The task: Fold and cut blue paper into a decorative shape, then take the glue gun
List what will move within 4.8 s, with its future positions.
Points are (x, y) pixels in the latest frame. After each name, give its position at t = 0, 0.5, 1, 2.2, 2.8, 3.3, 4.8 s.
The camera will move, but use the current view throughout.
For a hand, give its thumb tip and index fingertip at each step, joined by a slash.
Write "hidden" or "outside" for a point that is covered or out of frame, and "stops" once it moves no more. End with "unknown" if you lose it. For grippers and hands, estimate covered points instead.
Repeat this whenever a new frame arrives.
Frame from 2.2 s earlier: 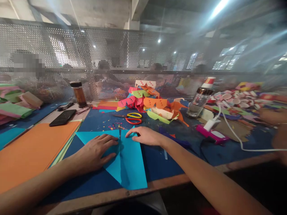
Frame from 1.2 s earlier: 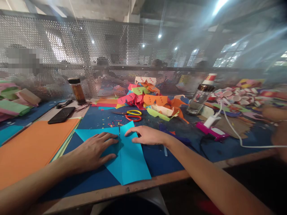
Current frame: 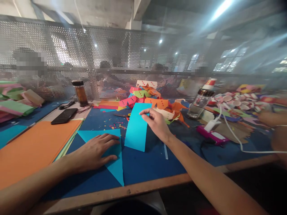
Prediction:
blue folded paper triangle: (113, 152) (112, 151) (111, 151) (106, 146) (108, 134) (116, 123) (115, 134)
blue paper strip: (137, 127) (129, 109) (103, 89) (107, 104) stops
left hand: (117, 157)/(121, 145) (117, 156)/(121, 144) (117, 157)/(121, 145) (100, 127)/(104, 127) (103, 125)/(108, 129) (102, 124)/(104, 122) (96, 119)/(94, 125)
right hand: (142, 115)/(140, 115) (135, 105)/(131, 103) (106, 90)/(106, 88) (112, 183)/(105, 156) (116, 143)/(114, 139) (129, 121)/(125, 118) (137, 108)/(141, 118)

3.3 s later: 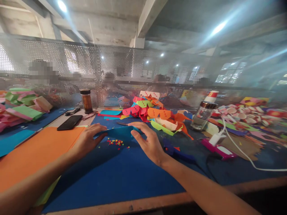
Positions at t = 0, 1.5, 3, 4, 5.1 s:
blue folded paper triangle: (120, 133) (118, 144) (117, 165) stops
left hand: (106, 133)/(108, 131) (101, 128)/(99, 133) (117, 146)/(116, 148) (121, 144)/(118, 146) (115, 145)/(117, 144)
right hand: (133, 131)/(129, 128) (141, 119)/(144, 128) (125, 144)/(126, 144) (126, 144)/(126, 144) (134, 144)/(129, 143)

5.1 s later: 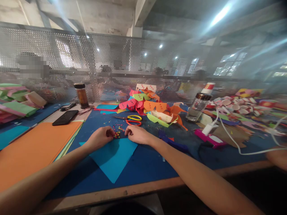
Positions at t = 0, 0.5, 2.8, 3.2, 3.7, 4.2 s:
left hand: (112, 138)/(114, 136) (103, 138)/(105, 137) (82, 140)/(81, 139) (80, 141)/(81, 139) (86, 139)/(87, 138) (89, 143)/(88, 142)
right hand: (130, 136)/(126, 136) (131, 136)/(126, 135) (143, 136)/(135, 135) (147, 136)/(136, 135) (131, 135)/(130, 135) (127, 143)/(129, 138)

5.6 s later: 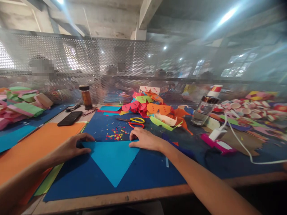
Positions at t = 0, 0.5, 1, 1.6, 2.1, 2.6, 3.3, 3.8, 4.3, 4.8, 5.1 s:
blue folded paper triangle: (114, 159) (113, 154) (113, 130) (104, 126) (106, 129) (110, 125) (98, 129) (97, 136) (104, 125) (106, 123) (110, 116)
left hand: (92, 148)/(94, 140) (91, 142)/(90, 138) (105, 132)/(107, 131) (95, 125)/(99, 122) (98, 125)/(99, 129) (96, 125)/(97, 122) (87, 119)/(89, 119) (81, 115)/(84, 115) (81, 116)/(82, 111) (73, 109)/(80, 112) (82, 120)/(82, 118)
right hand: (130, 146)/(132, 141) (130, 139)/(130, 140) (131, 126)/(133, 129) (129, 127)/(129, 121) (133, 122)/(131, 121) (135, 118)/(135, 120) (134, 125)/(123, 122) (123, 144)/(113, 141) (143, 125)/(131, 113) (139, 121)/(132, 114) (142, 120)/(133, 109)

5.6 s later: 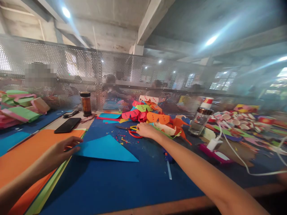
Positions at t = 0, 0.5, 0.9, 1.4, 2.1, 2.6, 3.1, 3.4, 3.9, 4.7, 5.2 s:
blue folded paper triangle: (107, 150) (99, 151) (99, 151) (99, 151) (99, 151) (109, 152) (110, 150) (109, 149) (107, 153) stops
red and yellow handled scissors: (131, 130) (130, 128) (121, 135) (120, 132) (128, 133) (142, 121) (149, 132) (151, 138) (150, 141) (149, 146) (150, 152)
left hand: (81, 147)/(83, 142) (90, 143)/(92, 138) (129, 141)/(129, 143) (122, 140)/(120, 147) (131, 145)/(131, 151) (103, 152)/(99, 136) (101, 154)/(101, 134) (101, 152)/(101, 134) (101, 148)/(103, 137) (102, 150)/(104, 145) (101, 149)/(101, 135)
right hand: (136, 131)/(136, 128) (135, 128)/(136, 126) (131, 136)/(129, 131) (130, 131)/(128, 127) (128, 128)/(124, 140) (140, 118)/(138, 125) (143, 130)/(148, 137) (146, 140)/(154, 146) (145, 142)/(151, 148) (144, 146)/(153, 153) (145, 152)/(154, 158)

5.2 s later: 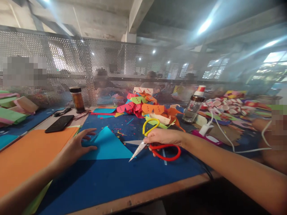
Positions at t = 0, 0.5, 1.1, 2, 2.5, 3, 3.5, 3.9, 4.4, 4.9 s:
blue folded paper triangle: (105, 147) (104, 147) (103, 149) (106, 153) (105, 151) (104, 152) (104, 152) (105, 152) (103, 153) (102, 151)
red and yellow handled scissors: (146, 142) (145, 143) (144, 145) (148, 152) (148, 155) (147, 159) (147, 159) (148, 159) (147, 160) (146, 163)
left hand: (97, 144)/(96, 130) (96, 145)/(97, 129) (96, 146)/(97, 131) (103, 163)/(110, 146) (108, 164)/(117, 150) (108, 165)/(117, 150) (108, 164)/(117, 149) (108, 164)/(117, 151) (115, 160)/(123, 150) (115, 160)/(125, 151)
right hand: (141, 142)/(150, 147) (142, 142)/(149, 149) (141, 145)/(147, 152) (144, 154)/(149, 162) (144, 155)/(151, 164) (143, 158)/(150, 169) (143, 158)/(149, 168) (144, 159)/(150, 168) (142, 159)/(149, 169) (141, 163)/(148, 173)

